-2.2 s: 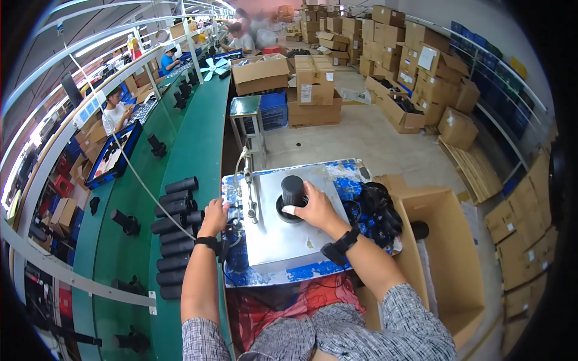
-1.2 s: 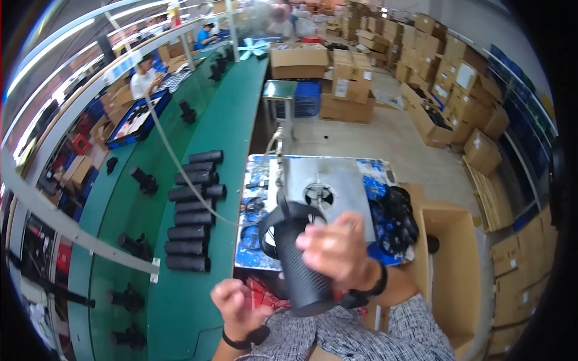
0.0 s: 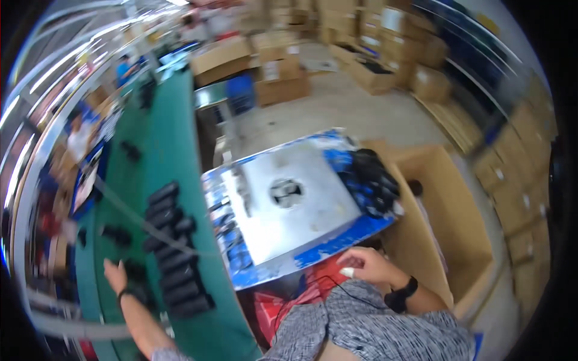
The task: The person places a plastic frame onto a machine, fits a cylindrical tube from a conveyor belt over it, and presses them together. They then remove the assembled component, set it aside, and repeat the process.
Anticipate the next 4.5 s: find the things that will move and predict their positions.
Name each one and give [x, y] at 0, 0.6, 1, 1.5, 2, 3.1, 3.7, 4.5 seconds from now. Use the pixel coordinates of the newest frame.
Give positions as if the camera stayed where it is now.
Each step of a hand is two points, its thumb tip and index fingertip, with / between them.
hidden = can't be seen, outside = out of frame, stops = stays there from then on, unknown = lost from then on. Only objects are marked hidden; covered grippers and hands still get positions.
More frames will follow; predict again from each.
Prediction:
black tube with ring frame assembly: [129, 270] [126, 257] stops
black plastic ring frame: hidden [366, 158] [362, 172] [322, 246] [305, 234] [286, 189] [287, 191] [285, 187]
left hand: [121, 260]/[108, 256] [144, 293]/[132, 287] [261, 285]/[258, 276] [314, 249]/[302, 235] [295, 238]/[278, 231] [227, 208]/[225, 202] [183, 194]/[205, 200] [292, 205]/[289, 196]
right hand: [344, 273]/[341, 264] [363, 166]/[371, 157] [373, 178]/[374, 154] [329, 245]/[326, 222] [307, 238]/[314, 211] [293, 204]/[290, 169] [285, 211]/[289, 173] [293, 177]/[290, 170]

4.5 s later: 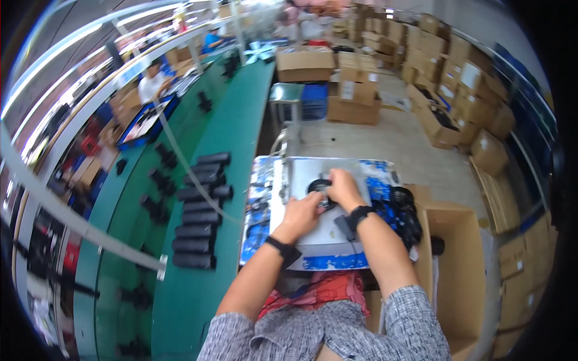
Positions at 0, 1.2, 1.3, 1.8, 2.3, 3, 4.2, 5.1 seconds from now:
black plastic ring frame: [321, 192] [320, 196] [320, 196] [320, 196] [320, 196] [320, 196] [286, 204] hidden
black cylindrical tube: [194, 260] [207, 269] [231, 267] [322, 205] [328, 179] [322, 184] [315, 195] [117, 298]
left hand: [320, 210]/[320, 202] [203, 276]/[207, 260] [224, 271]/[234, 257] [271, 268]/[278, 254] [259, 281]/[268, 269] [251, 194]/[255, 184] [257, 279]/[238, 263] [120, 284]/[103, 292]
right hand: [330, 189]/[330, 182] [348, 231]/[350, 222] [306, 261]/[301, 242] [310, 209]/[312, 188] [322, 179]/[338, 161] [316, 195]/[330, 176] [315, 215]/[332, 171] [319, 282]/[320, 272]

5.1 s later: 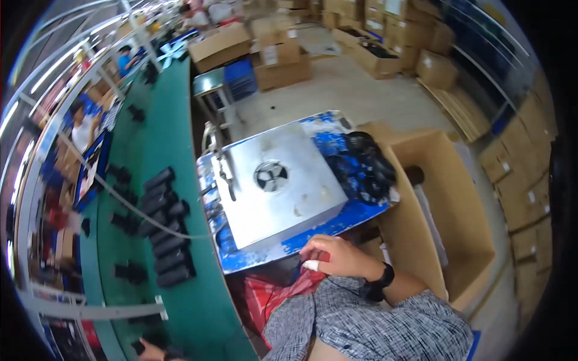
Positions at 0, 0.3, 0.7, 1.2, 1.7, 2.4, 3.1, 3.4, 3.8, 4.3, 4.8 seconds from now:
black cylindrical tube: [143, 347] hidden hidden hidden [132, 314] stops
black plastic ring frame: hidden [370, 143] [364, 143] [357, 137] [281, 244] [265, 270] [284, 253] [287, 230] [275, 175] stops
left hand: [138, 332]/[129, 347] [135, 323]/[126, 344] [204, 290]/[181, 293] [228, 288]/[210, 283] [268, 258]/[268, 236] [249, 268]/[255, 251] [286, 256]/[274, 240] [285, 237]/[268, 220] [273, 178]/[261, 171] [250, 180]/[246, 177] [194, 188]/[208, 193]
right hand: [308, 265]/[306, 254] [369, 208]/[371, 201] [366, 158]/[371, 151] [358, 156]/[358, 154] [303, 265]/[303, 256] [297, 281]/[282, 265] [298, 246]/[290, 230] [294, 235]/[299, 207] [285, 176]/[291, 156] [277, 183]/[285, 155] [277, 192]/[287, 157]

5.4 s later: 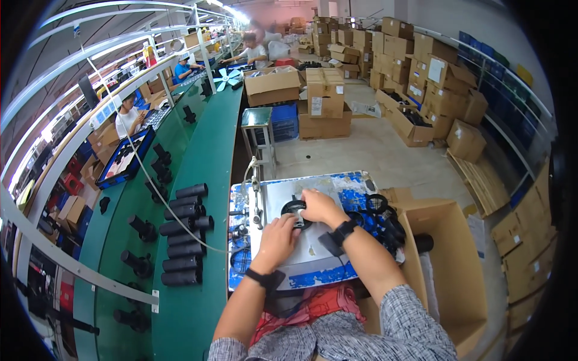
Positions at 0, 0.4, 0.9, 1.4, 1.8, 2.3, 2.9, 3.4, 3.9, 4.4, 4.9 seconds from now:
black plastic ring frame: [295, 214] [296, 214] [296, 215] [296, 215] [296, 215] [296, 215] [296, 215] [296, 215] [306, 173] [191, 322] [132, 312]
black cylindrical tube: [182, 278] [182, 278] [182, 278] [198, 284] [283, 237] [300, 198] [298, 204] [297, 203] [332, 160] [179, 322] [119, 308]
left hand: [297, 231]/[296, 219] [296, 229]/[294, 223] [203, 275]/[206, 258] [185, 288]/[189, 274] [252, 266]/[260, 243] [241, 299]/[247, 282] [232, 219]/[236, 208] [236, 214]/[233, 208] [236, 281]/[228, 268] [196, 322]/[169, 316] [119, 305]/[104, 301]
right hand: [302, 212]/[304, 198] [307, 205]/[305, 200] [332, 219]/[334, 211] [320, 258]/[321, 247] [274, 252]/[277, 217] [292, 199]/[305, 183] [292, 216]/[306, 193] [293, 216]/[301, 196] [322, 173]/[329, 157] [253, 319]/[238, 291] [322, 296]/[321, 282]

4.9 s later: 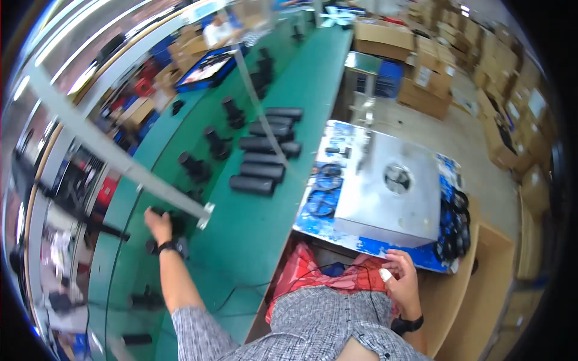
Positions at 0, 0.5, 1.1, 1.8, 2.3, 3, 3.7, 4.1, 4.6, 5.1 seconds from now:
black plastic ring frame: [173, 223] hidden hidden [199, 216] stops
black cylindrical tube: [161, 217] hidden hidden [189, 210] stops
black plastic ring frame: [461, 200] [461, 200] [456, 192] [388, 245] [381, 238] [394, 174] [392, 174] [384, 172] [391, 176] [392, 175]
left hand: [162, 214]/[147, 207] [178, 228]/[157, 230] [261, 248]/[243, 238] [383, 252]/[384, 231] [370, 239]/[364, 221] [386, 172]/[379, 163] [312, 153]/[315, 155] [290, 124]/[307, 145] [387, 195]/[391, 181] [389, 192]/[392, 180]
right hand: [381, 271]/[386, 257] [466, 241]/[470, 238] [459, 197]/[459, 196] [395, 251]/[409, 228] [379, 245]/[400, 226] [396, 179]/[408, 166] [384, 191]/[397, 162] [374, 189]/[389, 159] [392, 176]/[396, 164] [398, 174]/[401, 167]

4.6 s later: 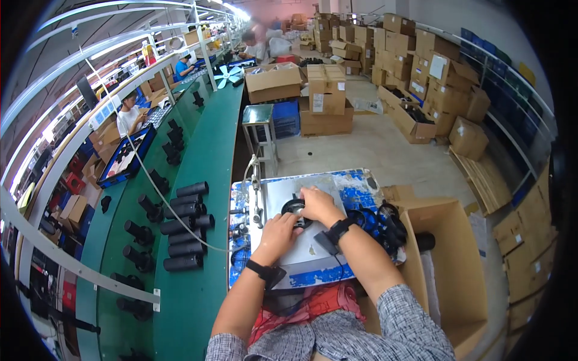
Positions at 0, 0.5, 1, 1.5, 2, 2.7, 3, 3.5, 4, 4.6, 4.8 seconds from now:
black plastic ring frame: [296, 213] [298, 212] [297, 214] [297, 214] [297, 214] [297, 214] [297, 214] [297, 214] [299, 212] [187, 319] [129, 311]
black cylindrical tube: [183, 263] [183, 263] [185, 262] [256, 271] [308, 192] [295, 200] [300, 201] [300, 201] [302, 198] [167, 320] [118, 308]
left hand: [301, 230]/[300, 217] [302, 227]/[301, 216] [184, 267]/[182, 253] [244, 267]/[254, 256] [258, 275]/[245, 258] [236, 225]/[231, 213] [239, 214]/[237, 206] [238, 209]/[238, 205] [246, 253]/[242, 241] [184, 319]/[161, 314] [125, 306]/[110, 302]
right hand: [303, 210]/[303, 199] [308, 206]/[309, 199] [308, 240]/[307, 228] [263, 289]/[251, 251] [304, 187]/[311, 177] [292, 212]/[306, 190] [295, 214]/[307, 192] [294, 214]/[306, 195] [302, 203]/[312, 186] [258, 313]/[244, 286] [283, 298]/[277, 284]

